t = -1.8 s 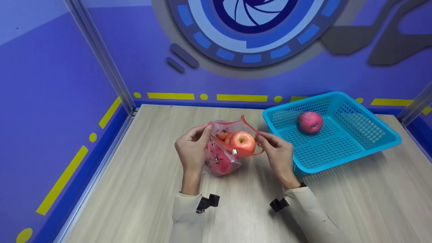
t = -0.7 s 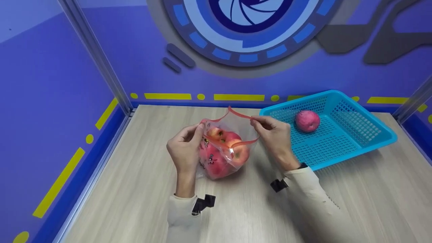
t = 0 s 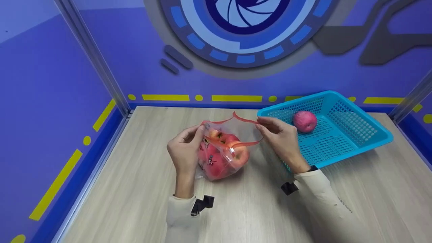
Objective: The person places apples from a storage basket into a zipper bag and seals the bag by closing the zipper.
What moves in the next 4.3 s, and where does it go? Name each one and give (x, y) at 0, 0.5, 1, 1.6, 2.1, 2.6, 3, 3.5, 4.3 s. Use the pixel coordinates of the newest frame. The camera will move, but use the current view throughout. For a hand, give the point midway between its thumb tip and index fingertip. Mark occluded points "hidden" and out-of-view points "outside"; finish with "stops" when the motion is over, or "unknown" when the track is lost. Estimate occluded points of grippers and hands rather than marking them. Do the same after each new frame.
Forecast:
pink-red apple: (304, 122) (304, 122) (304, 122) (304, 122) (304, 122) (304, 122) (306, 119) (308, 118) (306, 111)
right hand: (260, 125) (278, 116) (290, 112) (307, 92) (312, 94) (311, 103) (309, 112) (310, 115) (309, 109)

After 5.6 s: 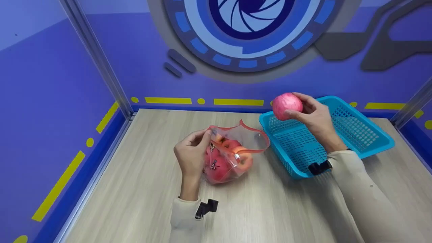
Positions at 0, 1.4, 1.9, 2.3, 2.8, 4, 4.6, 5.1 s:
clear zipper bag of apples: (229, 153) (228, 155) (228, 155) (228, 155) (230, 153) (231, 152) (229, 146) (228, 138)
pink-red apple: (288, 107) (249, 134) (237, 136) (236, 139) (239, 143) (239, 143) (239, 141) (232, 128)
left hand: (213, 134) (213, 134) (213, 133) (213, 133) (216, 135) (233, 156) (241, 168) (210, 151)
right hand: (291, 105) (251, 134) (240, 136) (246, 131) (241, 122) (244, 125) (250, 119) (262, 113)

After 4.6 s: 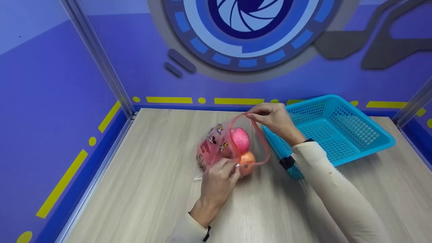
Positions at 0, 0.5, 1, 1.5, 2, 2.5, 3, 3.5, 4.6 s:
clear zipper bag of apples: (228, 145) (227, 137) (222, 132) (221, 134) (219, 137) (219, 137) (220, 138) (219, 138) (215, 143)
pink-red apple: (238, 140) (232, 127) (232, 119) (231, 124) (230, 126) (230, 126) (231, 127) (231, 127) (233, 123)
left hand: (239, 167) (209, 149) (192, 127) (191, 128) (186, 130) (185, 133) (189, 134) (190, 134) (194, 137)
right hand: (249, 118) (261, 112) (263, 108) (262, 117) (263, 122) (265, 122) (267, 123) (252, 119) (198, 138)

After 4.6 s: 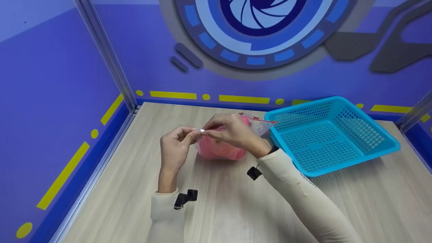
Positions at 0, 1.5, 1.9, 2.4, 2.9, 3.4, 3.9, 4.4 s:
pink-red apple: (242, 122) (229, 123) (230, 124) (232, 125) stops
left hand: (201, 134) (197, 134) (201, 138) (196, 137) (193, 137) (189, 137) (189, 138) (193, 141)
right hand: (205, 135) (229, 134) (231, 136) (237, 135) (251, 133) (264, 132) (271, 131) (270, 125)

